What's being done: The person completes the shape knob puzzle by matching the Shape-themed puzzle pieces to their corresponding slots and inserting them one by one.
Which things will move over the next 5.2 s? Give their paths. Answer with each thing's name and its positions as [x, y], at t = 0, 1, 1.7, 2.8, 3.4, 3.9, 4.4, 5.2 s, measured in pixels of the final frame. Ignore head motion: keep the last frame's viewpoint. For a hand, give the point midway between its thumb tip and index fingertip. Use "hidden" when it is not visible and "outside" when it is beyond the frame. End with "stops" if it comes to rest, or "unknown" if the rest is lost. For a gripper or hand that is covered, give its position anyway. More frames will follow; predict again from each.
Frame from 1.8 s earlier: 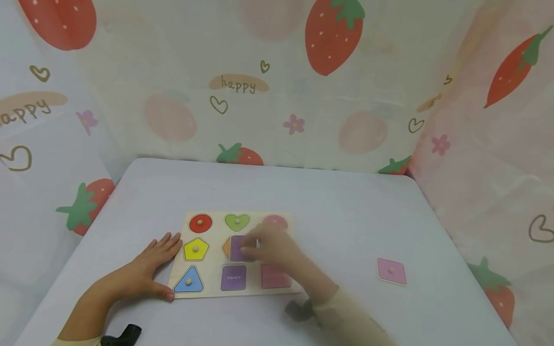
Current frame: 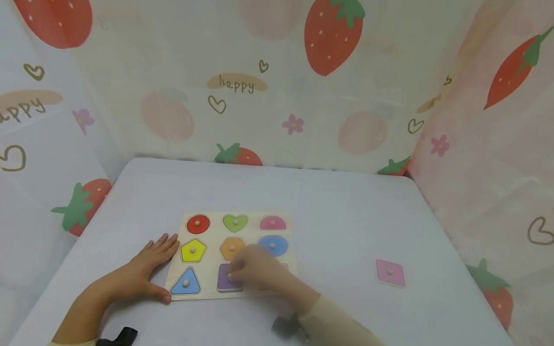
right hand: [230, 269] [230, 272] [248, 265] [331, 238] [357, 236] [372, 247] [374, 260] [377, 263]

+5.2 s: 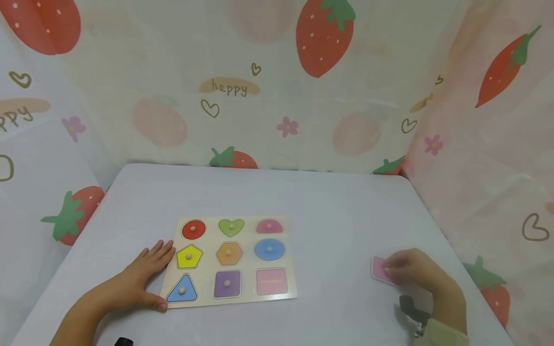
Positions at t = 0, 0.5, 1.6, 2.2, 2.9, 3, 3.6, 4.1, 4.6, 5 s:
pink rectangle puzzle piece: [386, 270] [373, 254] [301, 228] [278, 245] [271, 264] [271, 265] [271, 276] stops
right hand: [374, 263] [362, 246] [295, 226] [274, 241] [265, 258] [266, 259] [270, 268] [267, 273] stops

